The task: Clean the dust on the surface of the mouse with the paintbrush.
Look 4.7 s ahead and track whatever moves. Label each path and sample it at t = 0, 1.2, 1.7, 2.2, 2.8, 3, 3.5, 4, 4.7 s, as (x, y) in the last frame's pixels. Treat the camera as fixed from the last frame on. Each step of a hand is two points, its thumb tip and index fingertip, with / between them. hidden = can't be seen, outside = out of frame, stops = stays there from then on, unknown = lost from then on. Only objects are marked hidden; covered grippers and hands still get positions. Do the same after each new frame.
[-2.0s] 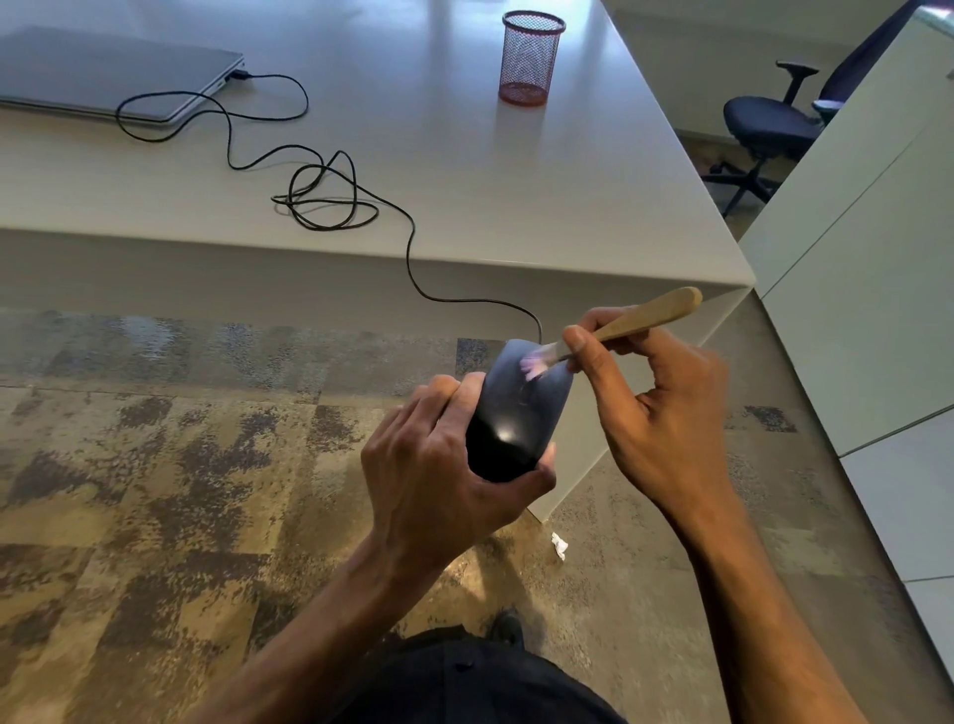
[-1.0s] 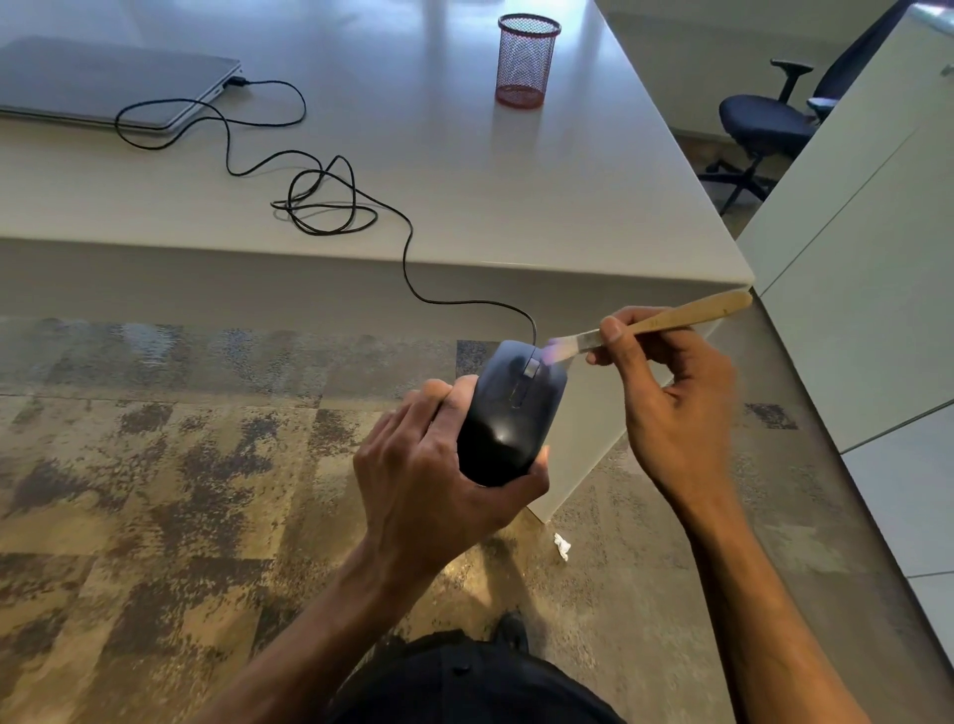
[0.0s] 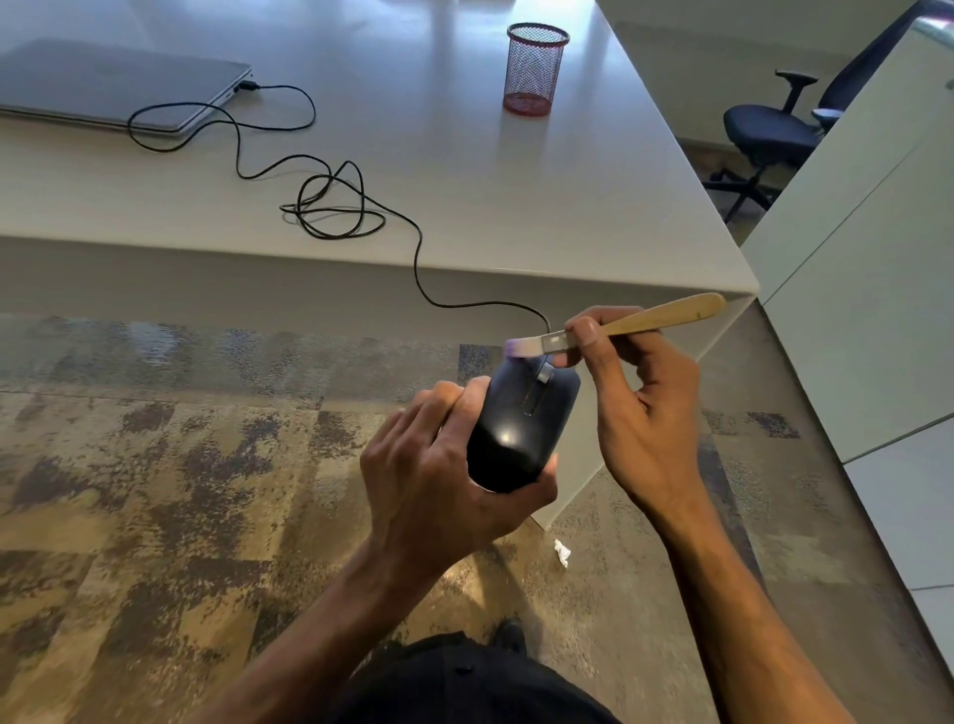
black wired computer mouse: (520, 422) (507, 402) (510, 411) (516, 410) (516, 411) stops
wooden-handled paintbrush: (616, 327) (552, 436) (624, 409) (699, 332) (654, 337) (657, 348) (639, 325) (643, 318) (619, 350)
left hand: (552, 457)/(485, 384) (532, 418)/(475, 379) (547, 449)/(479, 382) (550, 447)/(487, 380) (554, 450)/(486, 381) (549, 450)/(482, 381) (548, 458)/(484, 386) stops
right hand: (593, 317)/(576, 316) (514, 439)/(498, 444) (597, 397)/(572, 408) (658, 325)/(646, 326) (615, 331)/(609, 326) (616, 337)/(606, 338) (608, 320)/(592, 325) (611, 317)/(592, 324) (589, 349)/(570, 356)

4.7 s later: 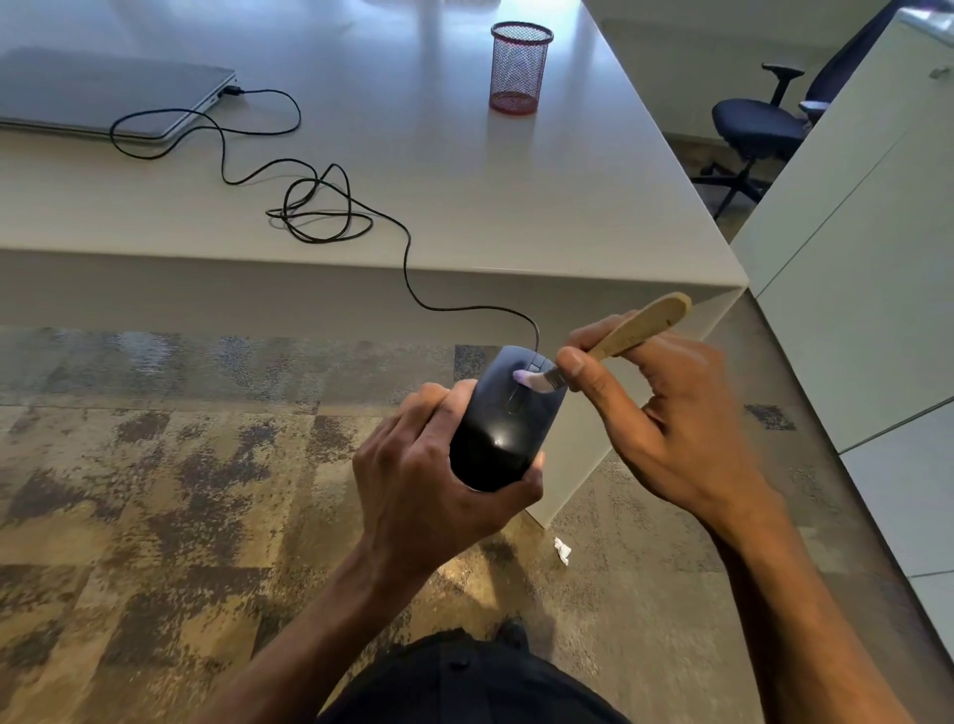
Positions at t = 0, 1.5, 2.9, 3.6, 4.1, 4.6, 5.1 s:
wooden-handled paintbrush: (605, 346) (645, 326) (562, 384) (664, 343) (645, 325) (621, 333) (611, 317)
right hand: (575, 346)/(557, 354) (607, 318)/(587, 325) (526, 382)/(508, 399) (635, 332)/(615, 345) (611, 316)/(598, 322) (587, 323)/(577, 323) (577, 305)/(565, 311)

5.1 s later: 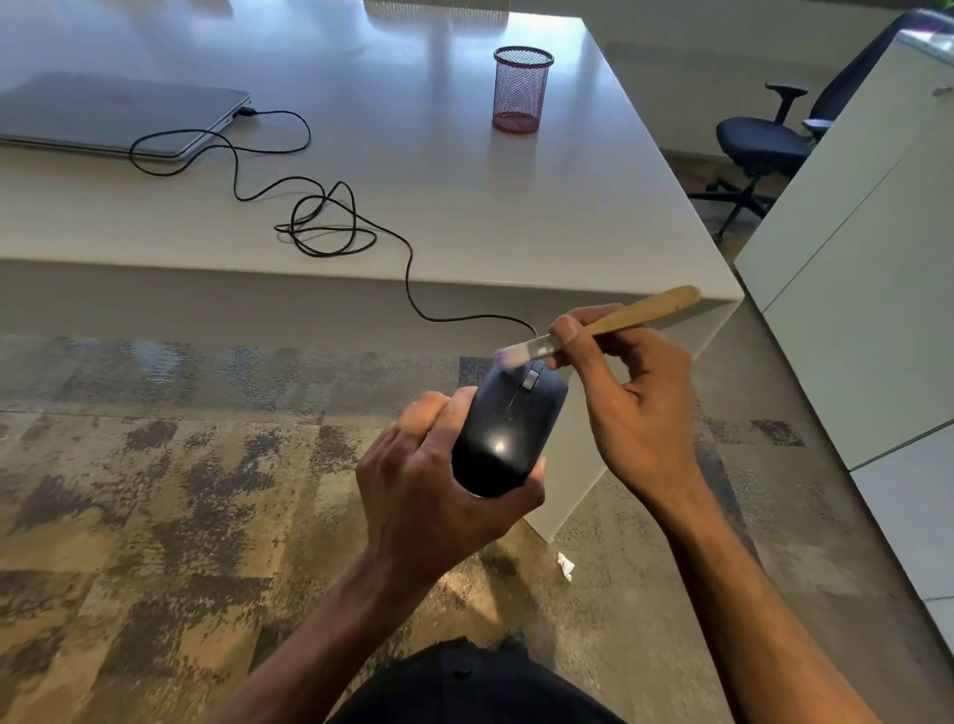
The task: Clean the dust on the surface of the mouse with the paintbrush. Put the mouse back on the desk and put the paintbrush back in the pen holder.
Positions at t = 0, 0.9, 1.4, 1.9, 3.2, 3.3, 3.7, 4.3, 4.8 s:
black wired computer mouse: (508, 425) (520, 411) (525, 401) (530, 393) (552, 395) (556, 392) (559, 311) (514, 165) (501, 157)
wooden-handled paintbrush: (599, 327) (676, 366) (684, 351) (612, 404) (685, 329) (695, 316) (726, 272) (674, 128) (645, 74)
left hand: (544, 461)/(478, 397) (560, 435)/(492, 387) (568, 424)/(497, 378) (586, 417)/(500, 370) (596, 421)/(527, 376) (599, 413)/(532, 370) (602, 325)/(540, 301) (545, 177)/(488, 163) (528, 168)/(480, 163)
right hand: (566, 315)/(555, 321) (645, 360)/(622, 373) (656, 341)/(640, 355) (581, 401)/(564, 409) (661, 319)/(645, 339) (671, 304)/(655, 318) (702, 261)/(689, 256) (653, 119)/(657, 111) (627, 71)/(628, 69)

